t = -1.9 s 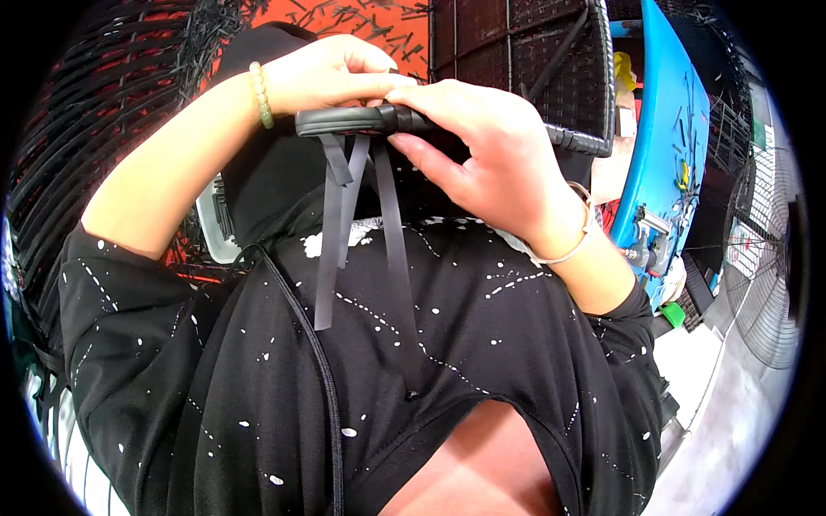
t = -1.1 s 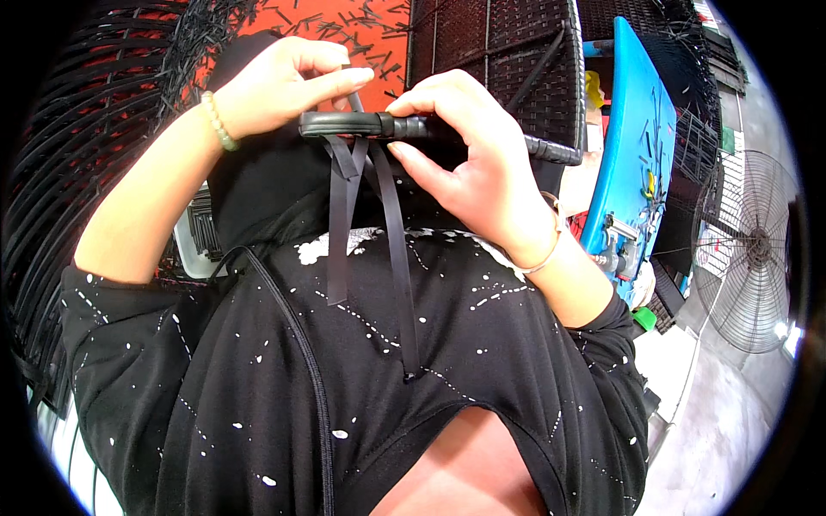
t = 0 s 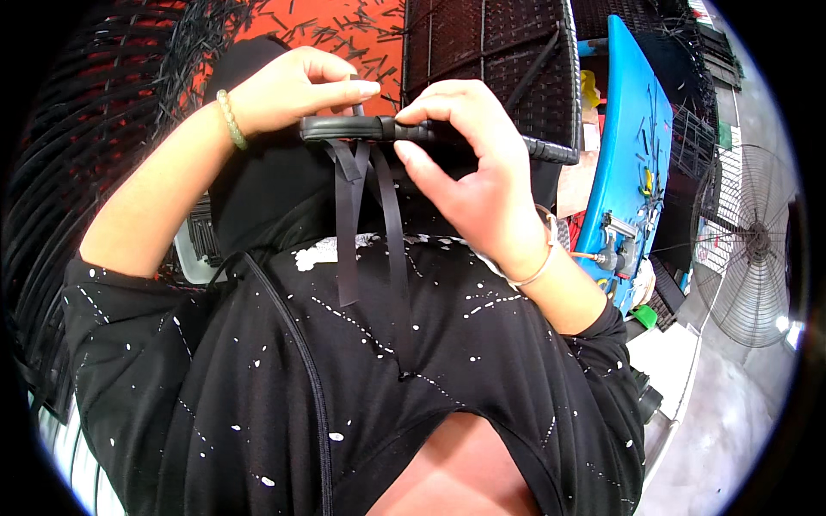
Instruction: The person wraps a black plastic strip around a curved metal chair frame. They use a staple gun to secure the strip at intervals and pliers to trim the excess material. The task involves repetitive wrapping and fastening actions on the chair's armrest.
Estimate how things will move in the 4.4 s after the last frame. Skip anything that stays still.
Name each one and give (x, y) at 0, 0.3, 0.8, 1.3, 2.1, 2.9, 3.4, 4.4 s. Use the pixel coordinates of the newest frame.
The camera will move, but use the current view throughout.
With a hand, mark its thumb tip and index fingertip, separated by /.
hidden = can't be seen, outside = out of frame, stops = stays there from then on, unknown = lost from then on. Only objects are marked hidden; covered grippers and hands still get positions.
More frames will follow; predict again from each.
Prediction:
dark woven wicker chair frame: (478, 67) (474, 69) (488, 76) (491, 72) (503, 87) (517, 94) (531, 113) (484, 96)
short black plastic strip: (357, 103) (351, 101) (369, 103) (370, 120) hidden hidden hidden (400, 113)
left hand: (372, 94)/(338, 116) (362, 101)/(337, 120) (363, 116)/(364, 124) (395, 111)/(389, 129) (399, 133)/(394, 142) (388, 133)/(397, 129) (391, 152)/(402, 141) (356, 53)/(341, 83)
right hand: (407, 150)/(411, 129) (407, 160)/(397, 127) (396, 158)/(391, 136) (377, 143)/(387, 107) (390, 152)/(369, 116) (362, 127)/(374, 113) (384, 124)/(377, 120) (454, 164)/(465, 153)

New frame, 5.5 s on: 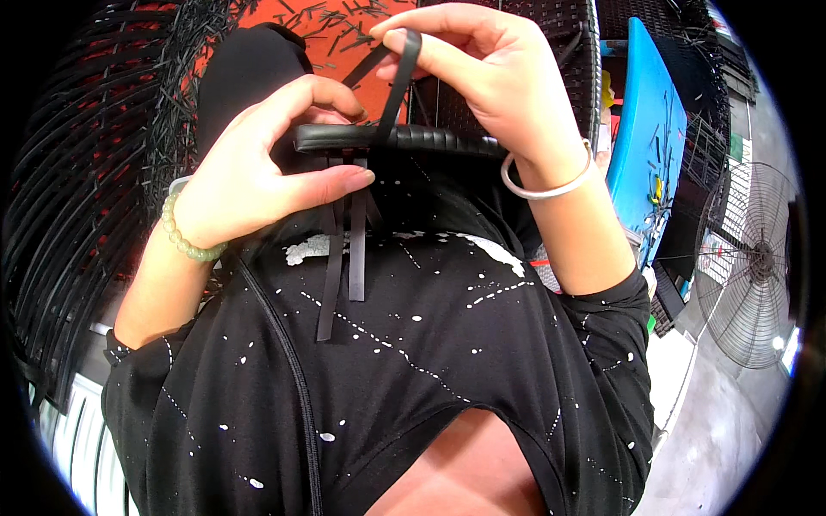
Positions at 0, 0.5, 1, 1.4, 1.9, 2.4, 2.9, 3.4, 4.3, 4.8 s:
dark woven wicker chair frame: (452, 106) (461, 112) (466, 115) (464, 117) (448, 125) (436, 103) (485, 46) (455, 73) (464, 66) (459, 100)
long black plastic strip: (405, 64) (419, 70) (420, 65) (411, 69) (436, 65) (444, 71) (491, 74) (542, 82) (483, 106) (455, 119)
left hand: (341, 179)/(353, 117) (346, 181)/(350, 126) (349, 181)/(349, 130) (352, 180)/(354, 123) (366, 177)/(367, 117) (367, 171)/(367, 121) (380, 193)/(375, 144) (390, 192)/(384, 141) (378, 165)/(377, 124) (373, 176)/(371, 129)
right hand: (396, 48)/(388, 34) (411, 59)/(397, 46) (419, 50)/(397, 48) (401, 68)/(383, 72) (399, 83)/(399, 92) (410, 83)/(376, 24) (212, 239)/(160, 203) (175, 201)/(158, 177) (248, 259)/(195, 233) (432, 56)/outside

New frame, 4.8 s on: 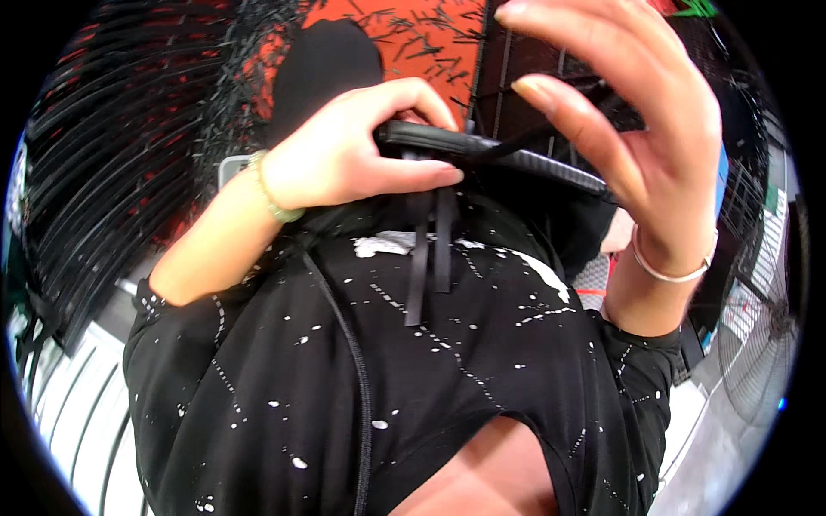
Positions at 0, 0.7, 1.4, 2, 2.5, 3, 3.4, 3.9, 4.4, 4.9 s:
dark woven wicker chair frame: (529, 123) (527, 116) (568, 47) (570, 55) (581, 76) (587, 85) (598, 93) (571, 92) (563, 95) (575, 95)
long black plastic strip: (523, 139) (485, 85) (496, 87) (481, 129) (479, 122) (480, 123) (449, 148) (440, 156) (450, 158) (455, 150)
left hand: (441, 180)/(445, 137) (426, 185)/(432, 136) (428, 188)/(430, 135) (419, 187)/(428, 129) (404, 185)/(436, 146) (395, 175)/(428, 152) (373, 217)/(417, 159) (355, 180)/(390, 143) (378, 157)/(405, 121) (399, 163)/(427, 141)
right hand: (519, 80)/(525, 24) (509, 53)/(515, 36) (472, 81)/(465, 78) (459, 119)/(458, 117) (461, 126)/(451, 120) (462, 128)/(449, 119) (455, 124)/(422, 120) (462, 174)/(494, 173) (473, 186)/(483, 178) (480, 190)/(485, 185)

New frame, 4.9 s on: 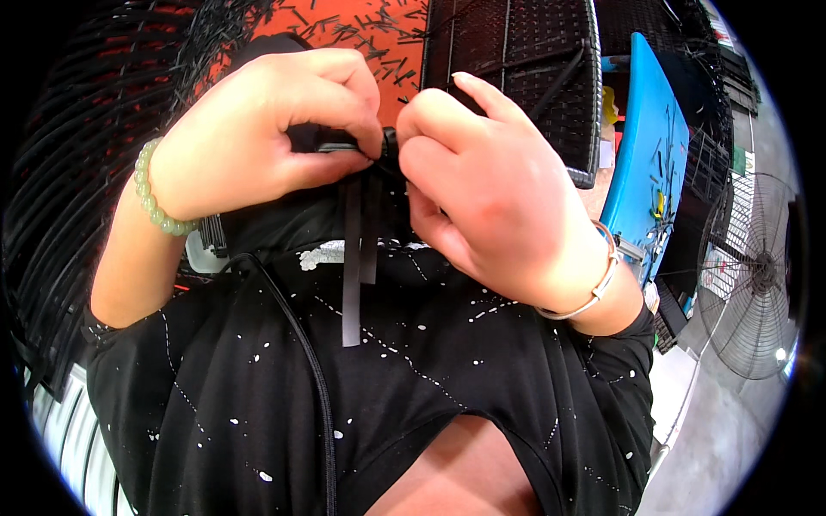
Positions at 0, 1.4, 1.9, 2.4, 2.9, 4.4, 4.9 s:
dark woven wicker chair frame: (510, 77) (489, 74) (490, 79) (492, 82) (512, 104) (490, 97) (501, 94)
long black plastic strip: (391, 148) (375, 146) (393, 130) (389, 130) (354, 120) (372, 154) hidden
left hand: (338, 168)/(362, 143) (326, 140)/(340, 129) (344, 122)/(347, 136) (346, 137)/(327, 139) (368, 114)/(332, 115) (419, 135)/(379, 134) (398, 140)/(400, 142)
right hand: (421, 184)/(424, 178) (377, 174)/(370, 131) (377, 168)/(382, 117) (405, 181)/(408, 128) (404, 180)/(408, 130) (380, 211)/(386, 209) (376, 152)/(398, 128)

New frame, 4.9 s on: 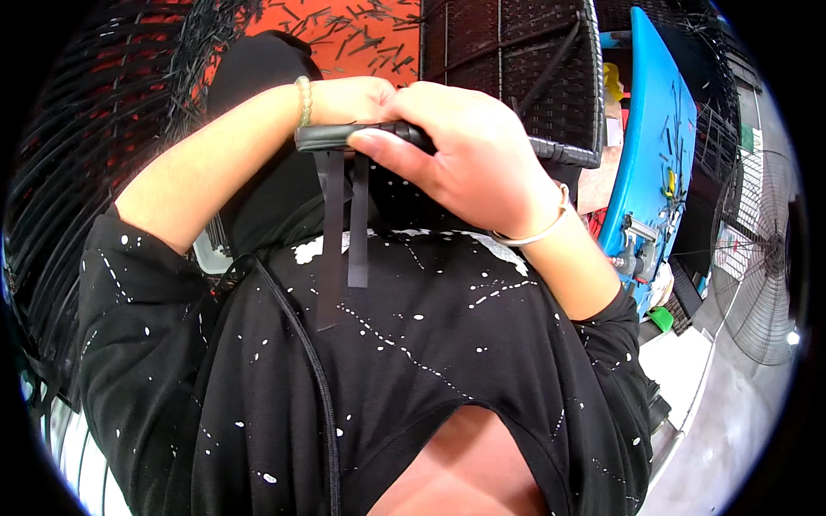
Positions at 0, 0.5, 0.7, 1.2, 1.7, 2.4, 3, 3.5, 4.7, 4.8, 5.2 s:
dark woven wicker chair frame: (497, 75) (495, 67) (494, 67) (492, 61) (489, 68) (485, 108) (485, 98) (487, 97) (495, 64) (486, 93) (501, 115)
long black plastic strip: hidden hidden hidden hidden hidden (371, 169) (390, 136) (397, 125) (366, 91) (373, 94) (332, 90)
short black plastic strip: hidden hidden hidden hidden hidden hidden (399, 168) hidden (379, 130) (377, 135) hidden
left hand: (395, 129)/(398, 131) (391, 129)/(382, 130) (400, 131)/(392, 135) (406, 126)/(395, 131) (427, 130)/(399, 145) (412, 154)/(374, 182) (387, 159)/(375, 180) (399, 175)/(358, 193) (384, 91)/(376, 143) (355, 62)/(366, 143) (339, 124)/(298, 140)
right hand: (365, 146)/(387, 119) (363, 122)/(395, 122) (365, 122)/(402, 125) (373, 106)/(405, 116) (396, 148)/(409, 125) (369, 235)/(410, 199) (389, 242)/(415, 187) (383, 198)/(409, 179) (439, 135)/(459, 126) (528, 124)/(532, 117) (649, 183)/(646, 184)

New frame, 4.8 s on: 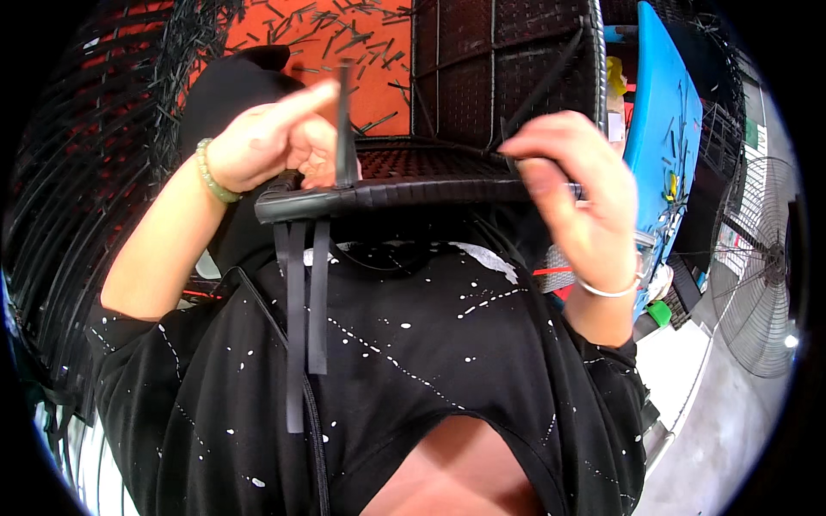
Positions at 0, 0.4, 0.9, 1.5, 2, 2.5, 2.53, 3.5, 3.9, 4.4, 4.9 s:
dark woven wicker chair frame: (471, 119) (490, 134) (470, 130) (499, 147) (467, 137) (455, 138) (452, 123) (433, 126) (426, 125) stops
long black plastic strip: (345, 129) (302, 123) (258, 120) (286, 119) (319, 119) (331, 110) (334, 110) (342, 124) (335, 107) hidden hidden
short black plastic strip: (354, 165) hidden hidden hidden (347, 165) (359, 163) (361, 167) (366, 192) (359, 175) hidden hidden
yellow-handled cutting pliers: hidden hidden (602, 298) (597, 311) (635, 310) (544, 146) (518, 153) (447, 200) (432, 193) (630, 133) (605, 191)
left hand: (328, 87)/(343, 173) (313, 156)/(274, 172) (256, 138)/(257, 142) (295, 134)/(284, 143) (333, 142)/(327, 162) (349, 138)/(334, 145) (349, 138)/(333, 146) (358, 172)/(350, 170) (336, 123)/(327, 138) (426, 117)/(419, 117) (529, 160)/(508, 173)
right hand: (511, 164)/(518, 155) (647, 203)/(644, 203) (625, 278)/(618, 288) (606, 288)/(614, 301) (658, 306)/(651, 308) (565, 210)/(558, 127) (553, 214)/(543, 129) (504, 242)/(477, 157) (478, 235)/(476, 159) (622, 168)/(630, 123) (611, 235)/(631, 191)

